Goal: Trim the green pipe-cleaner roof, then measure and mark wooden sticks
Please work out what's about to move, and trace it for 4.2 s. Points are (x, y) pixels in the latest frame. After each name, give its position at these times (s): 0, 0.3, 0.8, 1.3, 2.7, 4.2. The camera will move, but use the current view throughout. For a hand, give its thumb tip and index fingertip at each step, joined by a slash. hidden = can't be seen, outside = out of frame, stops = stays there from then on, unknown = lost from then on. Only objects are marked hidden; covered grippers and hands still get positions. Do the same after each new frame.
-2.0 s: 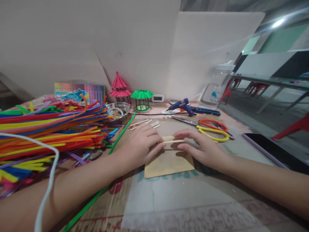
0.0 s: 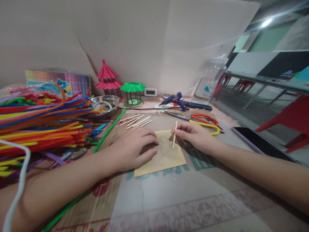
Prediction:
right hand: (171, 132)/(173, 136) (173, 131)/(176, 134) (172, 134)/(172, 141) stops

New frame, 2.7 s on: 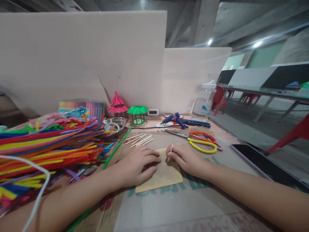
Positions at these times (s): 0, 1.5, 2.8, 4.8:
short wooden stick: (170, 152) (170, 150) (173, 146) (272, 159)
smartphone in purple case: (261, 163) (261, 163) (261, 163) (251, 160)
right hand: (168, 152)/(169, 160) (167, 152)/(169, 159) (171, 147)/(170, 152) (250, 160)/(261, 163)

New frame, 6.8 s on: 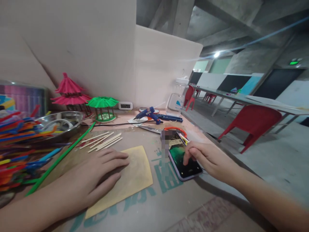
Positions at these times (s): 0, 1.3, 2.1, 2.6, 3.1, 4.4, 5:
short wooden stick: (182, 139) (207, 135) (198, 134) (200, 131) (219, 123) (217, 125) (202, 129)
smartphone in purple case: (182, 159) (181, 155) (178, 148) (180, 143) (201, 134) (199, 135) (202, 149)
right hand: (189, 148)/(186, 163) (182, 176)/(186, 148) (181, 158)/(186, 150) (185, 154)/(190, 147) (200, 142)/(206, 136) (199, 143)/(205, 136) (192, 128)/(185, 128)

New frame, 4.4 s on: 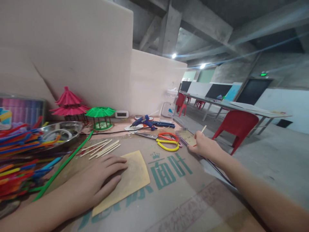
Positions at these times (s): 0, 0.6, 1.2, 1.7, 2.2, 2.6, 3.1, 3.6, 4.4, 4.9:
short wooden stick: (203, 130) (189, 133) (142, 156) (138, 156) (137, 158) (136, 162) (135, 158) (135, 162) (123, 162) (122, 168)
smartphone in purple case: (189, 139) (193, 149) stops
left hand: (121, 177)/(129, 169) (120, 179)/(129, 172) (122, 181)/(131, 173) (123, 181)/(130, 175) (123, 181)/(130, 175) (124, 180)/(130, 174) (124, 180)/(130, 173) (123, 181)/(129, 175) (120, 170)/(120, 174) (121, 172)/(118, 172)
right hand: (190, 146)/(194, 140) (182, 133)/(176, 134) (131, 161)/(137, 171) (130, 161)/(138, 171) (128, 165)/(135, 174) (127, 166)/(135, 179) (127, 165)/(134, 177) (125, 167)/(132, 180) (124, 164)/(129, 162) (124, 169)/(124, 174)

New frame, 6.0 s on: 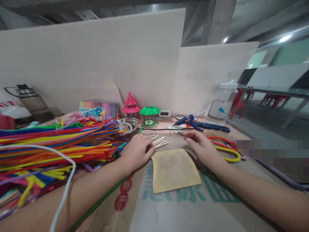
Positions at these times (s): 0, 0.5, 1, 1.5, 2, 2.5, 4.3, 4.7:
tan sandpaper sheet: (175, 169) (175, 169) (175, 169) (175, 169) (175, 169) (174, 171) (128, 124) (128, 124)
clear plastic protractor: hidden hidden hidden hidden (126, 125) (128, 123) (172, 161) (169, 169)
left hand: (155, 147)/(152, 150) (145, 141)/(149, 144) (143, 142)/(147, 142) (142, 136)/(145, 133) (126, 132)/(125, 128) (128, 118)/(126, 119) (167, 150)/(168, 153) (167, 163)/(165, 152)
right hand: (186, 138)/(185, 135) (189, 134)/(186, 133) (188, 135)/(185, 134) (187, 138)/(184, 136) (186, 139)/(184, 137) (180, 164)/(175, 140) unknown

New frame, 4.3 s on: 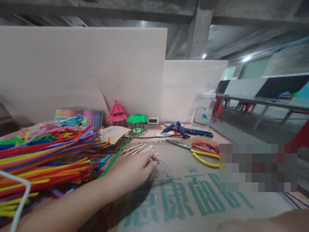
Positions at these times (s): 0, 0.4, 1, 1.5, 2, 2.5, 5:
clear plastic protractor: (162, 174) (159, 184) (157, 166) (149, 172) (149, 171) (155, 170) (155, 186)
left hand: (157, 162)/(158, 165) (156, 177)/(154, 164) (156, 163)/(155, 160) (128, 138)/(129, 140) (119, 138)/(119, 142) (143, 197)/(142, 182) (117, 147)/(114, 152)

